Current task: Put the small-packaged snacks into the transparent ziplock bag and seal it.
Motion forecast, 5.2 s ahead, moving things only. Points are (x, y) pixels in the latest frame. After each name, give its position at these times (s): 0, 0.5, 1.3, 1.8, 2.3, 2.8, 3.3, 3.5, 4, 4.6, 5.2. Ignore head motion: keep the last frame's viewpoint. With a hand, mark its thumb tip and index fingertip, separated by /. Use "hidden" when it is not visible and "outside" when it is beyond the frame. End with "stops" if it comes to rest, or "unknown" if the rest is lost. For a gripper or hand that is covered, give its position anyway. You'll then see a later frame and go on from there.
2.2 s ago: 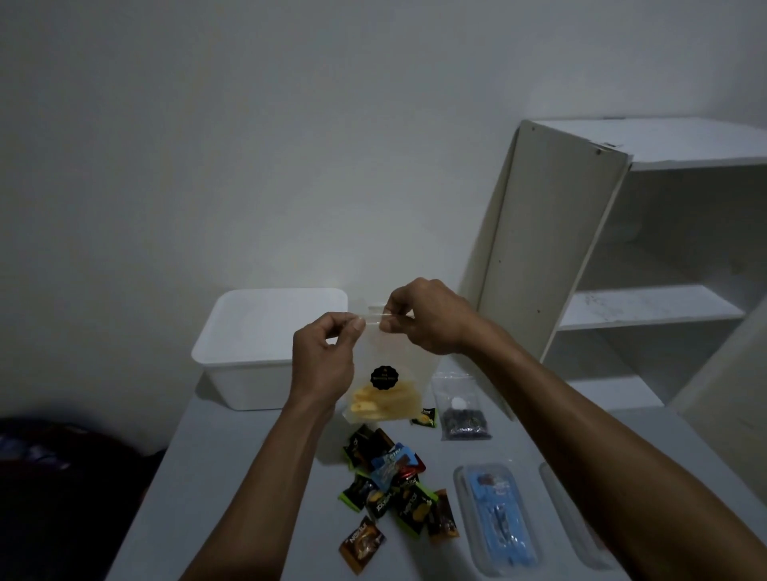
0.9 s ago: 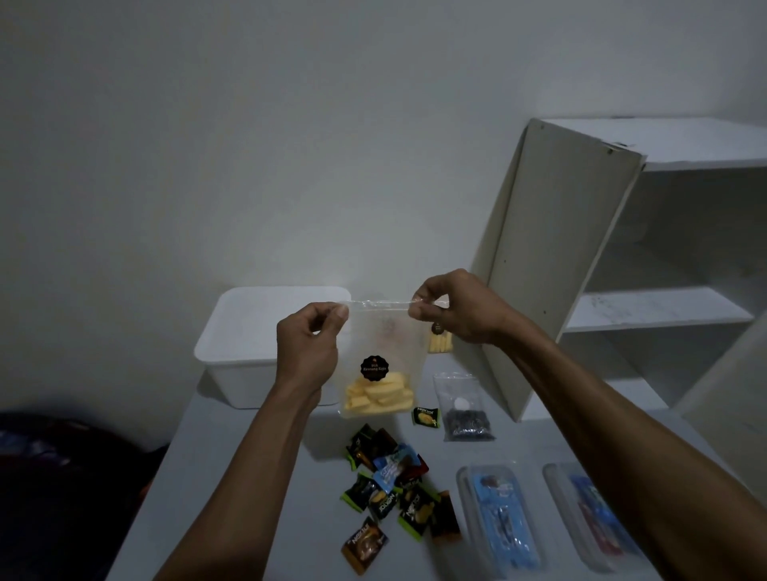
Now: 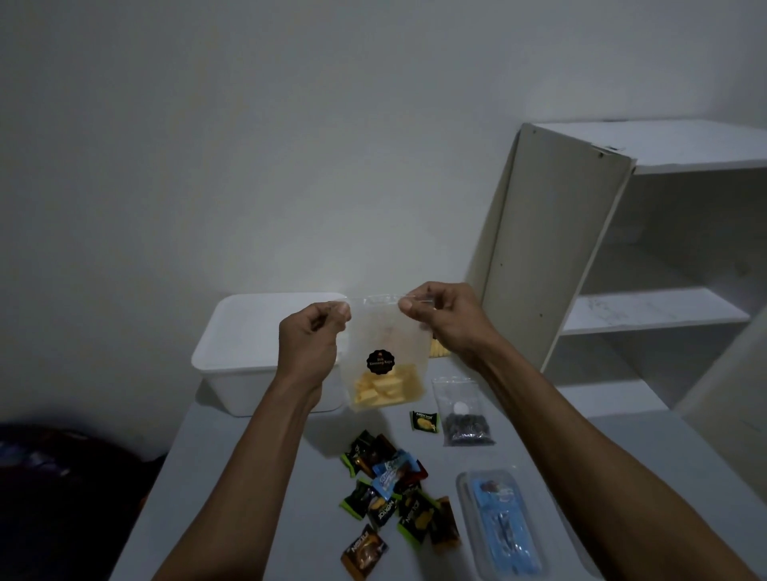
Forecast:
ziplock bag of yellow snack chunks: (383, 355) (384, 359) (387, 366) (383, 376) (382, 369) (411, 409) (421, 336) (409, 317) (393, 324) stops
left hand: (344, 304)/(348, 307) (361, 309)/(363, 309) (366, 313)/(367, 330) (378, 326)/(378, 336) (372, 329)/(374, 349) (374, 351)/(378, 351) (390, 317)/(388, 318) (382, 307)/(381, 306) (368, 313)/(371, 316) (385, 324)/(374, 330) (451, 397)/(435, 398)
right hand: (400, 300)/(403, 307) (392, 306)/(398, 311) (383, 320)/(387, 338) (391, 331)/(393, 349) (393, 339)/(394, 358) (441, 358)/(437, 369) (449, 318)/(447, 322) (434, 307)/(434, 313) (411, 318)/(411, 320) (433, 329)/(434, 326) (470, 397)/(480, 379)

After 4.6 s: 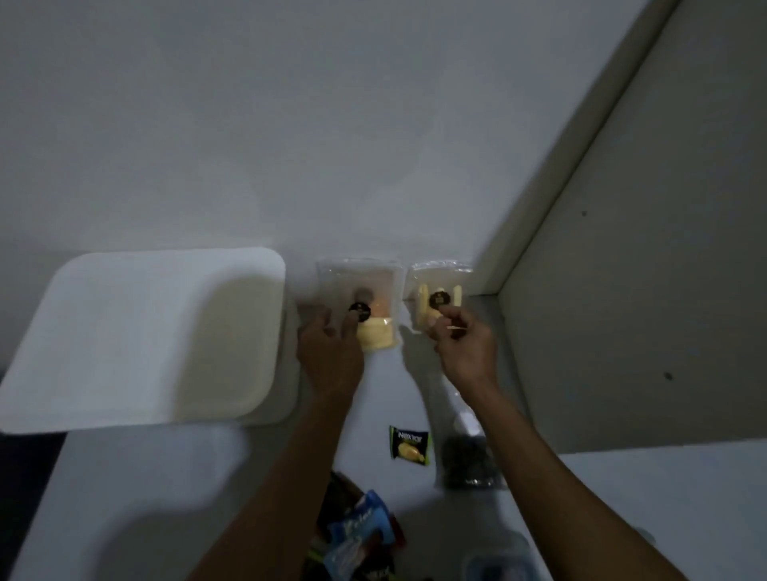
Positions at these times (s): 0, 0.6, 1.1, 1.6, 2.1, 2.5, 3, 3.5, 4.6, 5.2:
ziplock bag of dark snacks: (466, 441) (461, 430) (446, 413) (403, 529) outside outside outside outside outside outside
left hand: (350, 313)/(334, 315) (454, 417)/(429, 407) (421, 404)/(429, 413) (341, 495)/(355, 485) (343, 579)/outside outside outside outside outside outside
right hand: (434, 321)/(435, 313) (483, 424)/(501, 391) (480, 408)/(481, 404) (484, 488)/(487, 486) outside/(428, 555) outside outside outside outside outside

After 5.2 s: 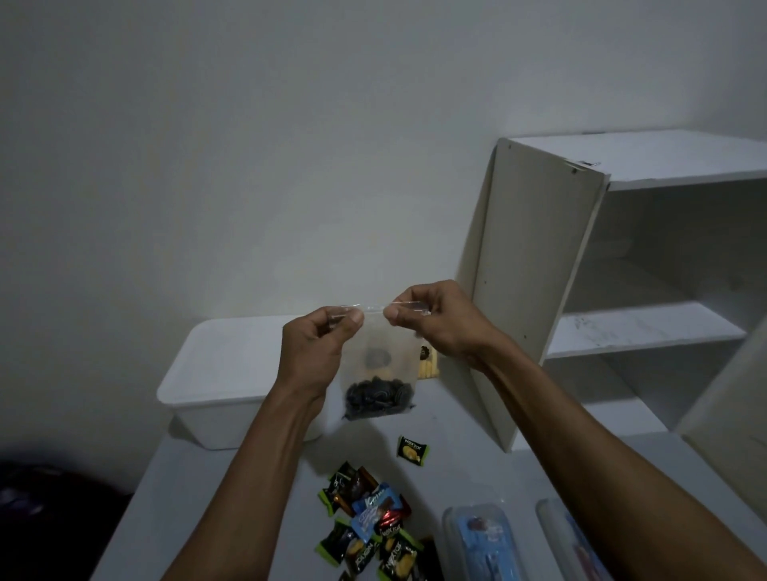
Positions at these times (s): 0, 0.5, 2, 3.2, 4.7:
ziplock bag of dark snacks: (379, 363) (386, 360) (366, 387) (377, 413) (428, 363)
left hand: (358, 315)/(360, 313) (347, 312)/(347, 312) (352, 347)/(356, 356) (356, 351)/(362, 350) (412, 332)/(413, 332)
right hand: (383, 310)/(391, 318) (412, 306)/(418, 315) (364, 350)/(366, 367) (397, 359)/(402, 373) (450, 330)/(449, 330)

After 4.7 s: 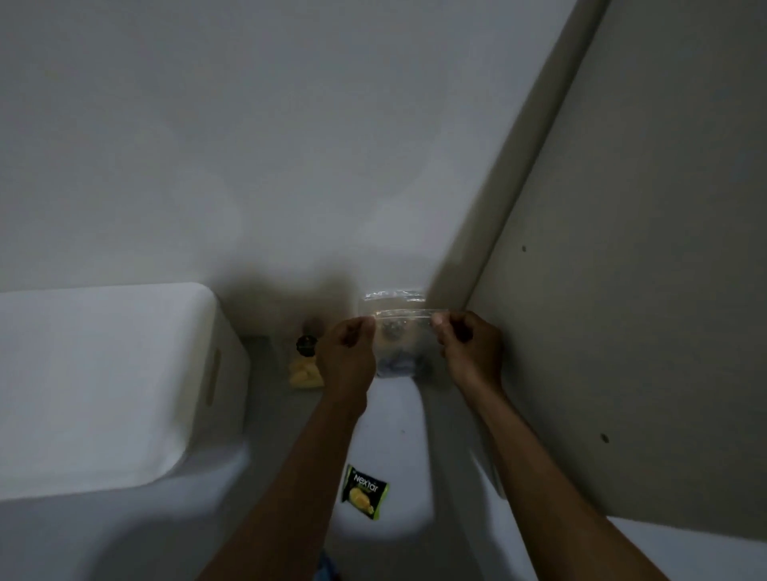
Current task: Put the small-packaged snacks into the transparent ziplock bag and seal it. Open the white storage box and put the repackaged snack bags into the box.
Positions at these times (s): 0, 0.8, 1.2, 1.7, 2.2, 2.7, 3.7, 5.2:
white storage box lid: (72, 386) (72, 386) (72, 386) (72, 386) (78, 381) (49, 381) outside outside
left hand: (371, 320)/(373, 321) (359, 327)/(351, 323) (227, 469)/(231, 445) outside outside outside outside outside
right hand: (439, 317)/(437, 323) (437, 324)/(460, 311) (315, 432)/(339, 401) outside/(116, 547) (112, 419)/(179, 375) (67, 425)/(142, 376) outside outside

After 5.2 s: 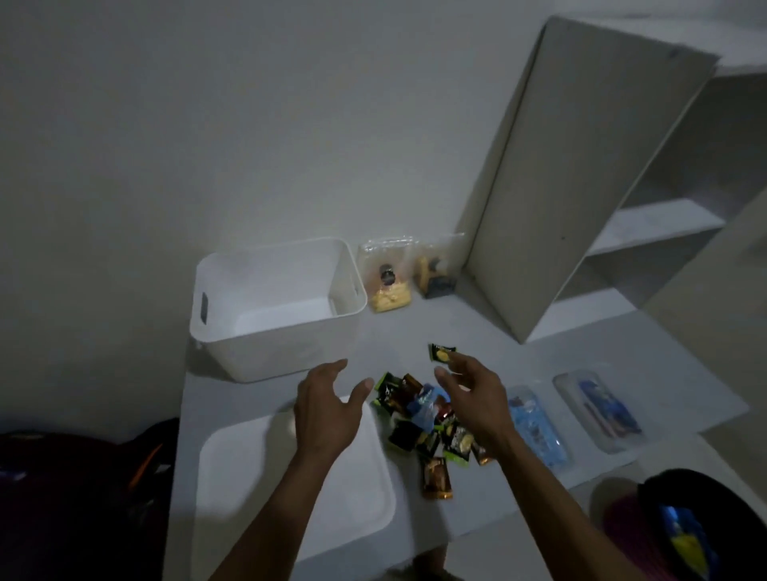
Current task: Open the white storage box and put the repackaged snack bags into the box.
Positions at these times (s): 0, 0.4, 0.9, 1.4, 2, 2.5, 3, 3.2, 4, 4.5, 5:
ziplock bag of yellow snack chunks: (387, 277) (387, 277) (390, 275) (396, 281) (404, 221) (291, 211) (295, 257) (306, 267) (315, 282) stops
ziplock bag of dark snacks: (439, 268) (439, 268) (441, 270) (441, 270) (461, 214) (354, 208) (312, 261) (320, 279) (323, 285) stops
left hand: (369, 382)/(346, 364) (422, 262)/(400, 253) (384, 257)/(359, 254) (385, 256)/(381, 254) (388, 180)/(384, 187) (263, 157)/(261, 163) (283, 217)/(281, 220) (290, 235)/(288, 237) (291, 242)/(284, 238) (317, 239)/(307, 234) (400, 261)/(381, 264)
right hand: (438, 369)/(448, 357) (475, 261)/(480, 257) (457, 252)/(463, 229) (459, 244)/(455, 243) (476, 186)/(476, 186) (365, 149)/(367, 147) (317, 236)/(316, 238) (321, 250)/(324, 254) (328, 259)/(333, 245) (410, 253)/(414, 241) (455, 254)/(462, 244)

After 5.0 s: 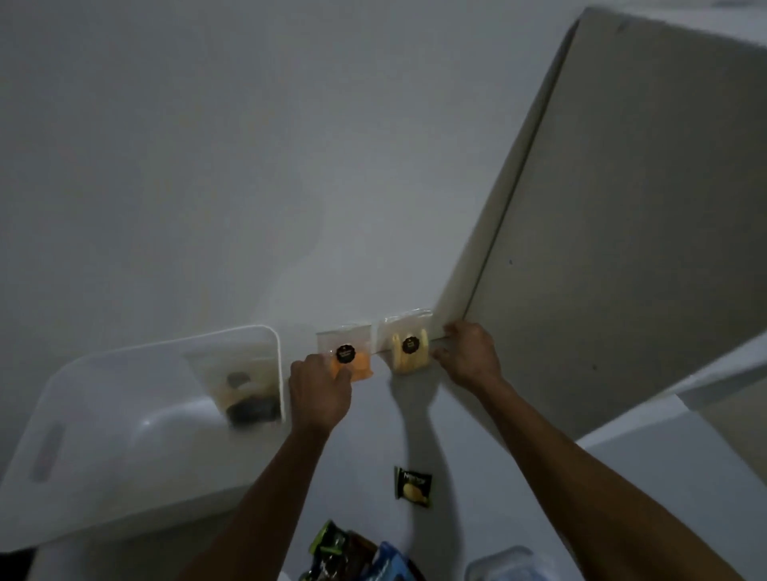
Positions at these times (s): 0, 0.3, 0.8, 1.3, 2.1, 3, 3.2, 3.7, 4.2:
ziplock bag of orange snacks: (346, 353) (346, 353) (363, 356) (357, 357) (123, 377) (227, 407) (234, 408) (228, 416) hidden
ziplock bag of yellow sticks: (410, 343) (410, 342) (408, 351) (413, 344) (173, 424) (228, 437) (236, 436) (232, 442) (188, 486)
left hand: (349, 369)/(325, 368) (360, 362)/(326, 360) (348, 354)/(339, 350) (351, 342)/(347, 347) (44, 324)/(56, 327) (207, 389)/(206, 388) (218, 391)/(217, 390) (210, 390)/(207, 384) (169, 408)/(162, 394)
right hand: (432, 353)/(444, 334) (423, 339)/(438, 324) (419, 342)/(423, 337) (425, 333)/(423, 330) (201, 325)/(201, 321) (243, 413)/(246, 411) (250, 407)/(255, 406) (243, 411)/(254, 399) (262, 426)/(285, 382)

